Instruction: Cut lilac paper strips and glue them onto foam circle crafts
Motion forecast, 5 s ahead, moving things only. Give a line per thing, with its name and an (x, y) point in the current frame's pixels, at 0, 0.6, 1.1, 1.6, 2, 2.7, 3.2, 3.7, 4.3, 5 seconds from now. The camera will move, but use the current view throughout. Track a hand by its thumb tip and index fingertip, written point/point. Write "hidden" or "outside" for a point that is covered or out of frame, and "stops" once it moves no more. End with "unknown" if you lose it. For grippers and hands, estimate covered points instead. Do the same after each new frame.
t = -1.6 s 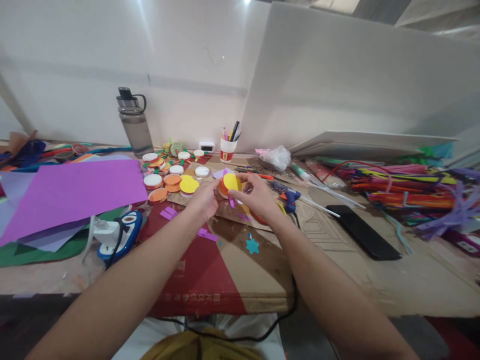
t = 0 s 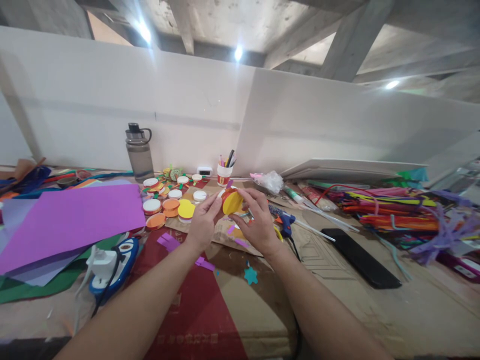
left hand: (223, 197)/(227, 190) (226, 198)/(231, 190) (231, 203)/(233, 193) (230, 204)/(231, 193) (228, 206)/(230, 193) (235, 210)/(235, 196) (223, 205)/(228, 201) (231, 206)/(230, 192) (222, 202)/(224, 197) (231, 204)/(232, 197)
right hand: (233, 214)/(237, 189) (240, 200)/(237, 203) (242, 196)/(238, 204) (243, 196)/(239, 205) (242, 197)/(239, 203) (242, 196)/(238, 208) (247, 196)/(244, 203) (245, 198)/(245, 197) (245, 200)/(243, 195) (241, 205)/(237, 198)

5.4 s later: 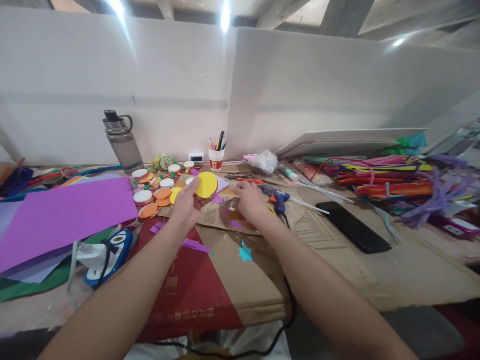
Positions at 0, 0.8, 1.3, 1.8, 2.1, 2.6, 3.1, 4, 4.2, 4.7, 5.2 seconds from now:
yellow foam circle craft with purple tab: (206, 185) (194, 182) (189, 181) (191, 182) (193, 182) (195, 181) (201, 183) (200, 187) stops
teal utility knife: hidden (235, 177) (227, 180) (235, 192) (227, 202) (220, 198) (220, 198) (218, 202) (218, 202) (223, 197) (229, 193)
left hand: (199, 177)/(201, 175) (188, 176)/(191, 176) (184, 175)/(187, 175) (186, 176)/(188, 175) (187, 176)/(189, 174) (191, 174)/(193, 172) (198, 179)/(197, 177) (199, 178)/(199, 180) (201, 179)/(200, 180) (200, 179)/(196, 180) (203, 181)/(197, 179)
right hand: (237, 196)/(231, 194) (240, 180)/(244, 176) (233, 187)/(240, 182) (247, 172)/(245, 175) (223, 195)/(212, 193) (218, 206)/(213, 211) (216, 206)/(212, 203) (213, 208)/(208, 200) (213, 209)/(208, 201) unknown

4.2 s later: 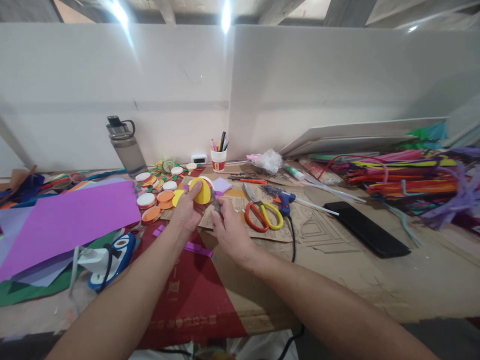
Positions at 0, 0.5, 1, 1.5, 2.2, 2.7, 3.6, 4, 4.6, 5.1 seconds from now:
yellow foam circle craft with purple tab: (200, 191) (198, 190) (200, 191) (213, 196) (218, 190) (207, 189) (208, 194) (210, 196) stops
teal utility knife: (217, 205) (222, 201) (228, 196) (229, 192) (231, 190) (231, 192) (229, 212) (233, 227) stops
left hand: (201, 182)/(201, 182) (200, 182)/(196, 183) (204, 183)/(198, 182) (219, 193)/(213, 187) (219, 192)/(216, 183) (208, 184)/(204, 183) (209, 187)/(208, 189) (210, 190)/(211, 191) (198, 184)/(221, 185) (194, 182)/(219, 181)

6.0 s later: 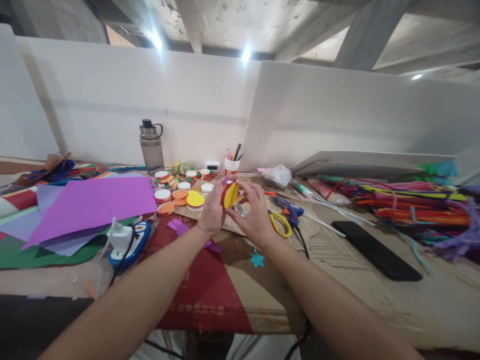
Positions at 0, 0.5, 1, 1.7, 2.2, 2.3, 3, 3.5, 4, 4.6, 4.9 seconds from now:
yellow foam circle craft with purple tab: (229, 195) (229, 195) (228, 195) (224, 192) (223, 194) (224, 195) (225, 196) (232, 201) (219, 189) (220, 191) (231, 194)
left hand: (227, 186)/(236, 181) (224, 188)/(228, 181) (218, 180)/(232, 177) (225, 184)/(226, 185) (225, 186)/(226, 186) (226, 186)/(226, 186) (232, 194)/(228, 188) (240, 201)/(239, 193) (220, 180)/(218, 181) (222, 184)/(219, 182) (235, 190)/(230, 184)
right hand: (227, 208)/(236, 180) (225, 209)/(234, 181) (226, 207)/(232, 180) (243, 189)/(237, 191) (243, 192)/(238, 191) (247, 190)/(242, 189) (243, 201)/(239, 199) (242, 193)/(239, 189) (261, 178)/(257, 177) (250, 187)/(246, 183) (238, 194)/(238, 188)

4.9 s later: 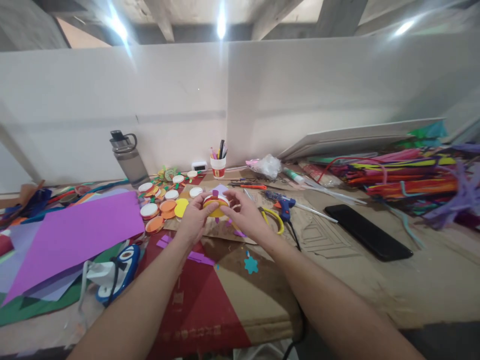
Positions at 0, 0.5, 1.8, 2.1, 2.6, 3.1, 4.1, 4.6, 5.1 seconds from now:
yellow foam circle craft with purple tab: (216, 205) (211, 209) (196, 200) (194, 198) (202, 204) (202, 205) (217, 210) stops
teal utility knife: (238, 229) (238, 229) (238, 229) (238, 229) (238, 223) (233, 189) (245, 210) (244, 213) (242, 213)
left hand: (219, 202)/(214, 194) (214, 199)/(212, 196) (192, 191)/(192, 192) (191, 189)/(189, 189) (200, 190)/(200, 193) (203, 191)/(204, 192) (222, 202)/(220, 194) (225, 204)/(220, 194) (220, 199)/(219, 192)
right hand: (223, 205)/(224, 196) (231, 197)/(231, 194) (240, 178)/(240, 179) (245, 191)/(243, 192) (233, 214)/(231, 215) (237, 200)/(235, 199) (223, 200)/(223, 195) stops

